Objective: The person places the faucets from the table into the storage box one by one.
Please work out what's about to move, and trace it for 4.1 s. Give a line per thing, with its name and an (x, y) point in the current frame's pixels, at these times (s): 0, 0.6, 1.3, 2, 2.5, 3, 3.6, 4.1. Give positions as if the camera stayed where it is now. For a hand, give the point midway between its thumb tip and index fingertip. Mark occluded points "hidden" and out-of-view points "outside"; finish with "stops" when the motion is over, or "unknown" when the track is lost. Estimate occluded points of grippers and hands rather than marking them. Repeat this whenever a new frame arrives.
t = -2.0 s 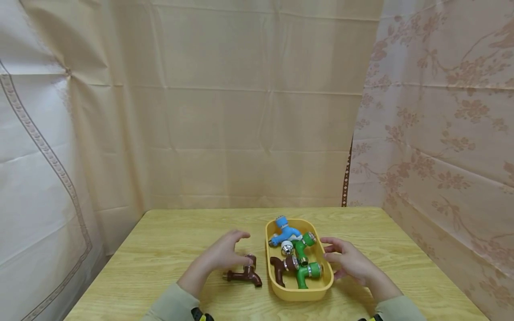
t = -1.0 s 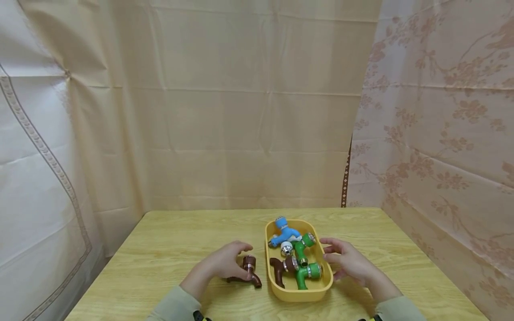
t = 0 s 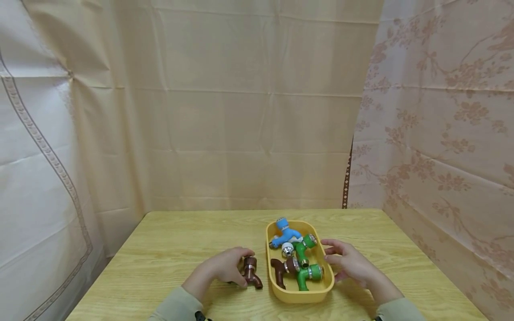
brown plastic faucet: (250, 274) (250, 274) (248, 275) (247, 269) (244, 257) (243, 248) (239, 240) (245, 239)
left hand: (251, 270) (251, 270) (251, 271) (248, 266) (246, 253) (244, 242) (241, 234) (248, 235)

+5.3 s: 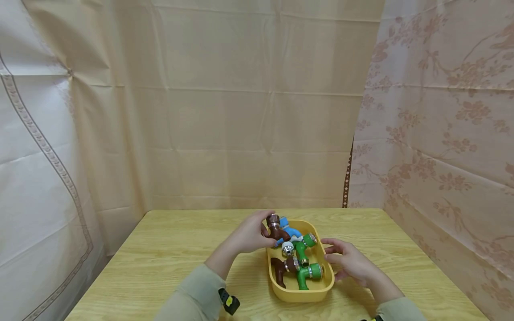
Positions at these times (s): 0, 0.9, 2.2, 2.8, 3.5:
brown plastic faucet: (275, 230) (294, 233) (295, 247) stops
left hand: (277, 226) (295, 229) (295, 237) (286, 232) (259, 223)
right hand: (323, 248) (323, 248) (323, 249) (325, 244) (329, 233)

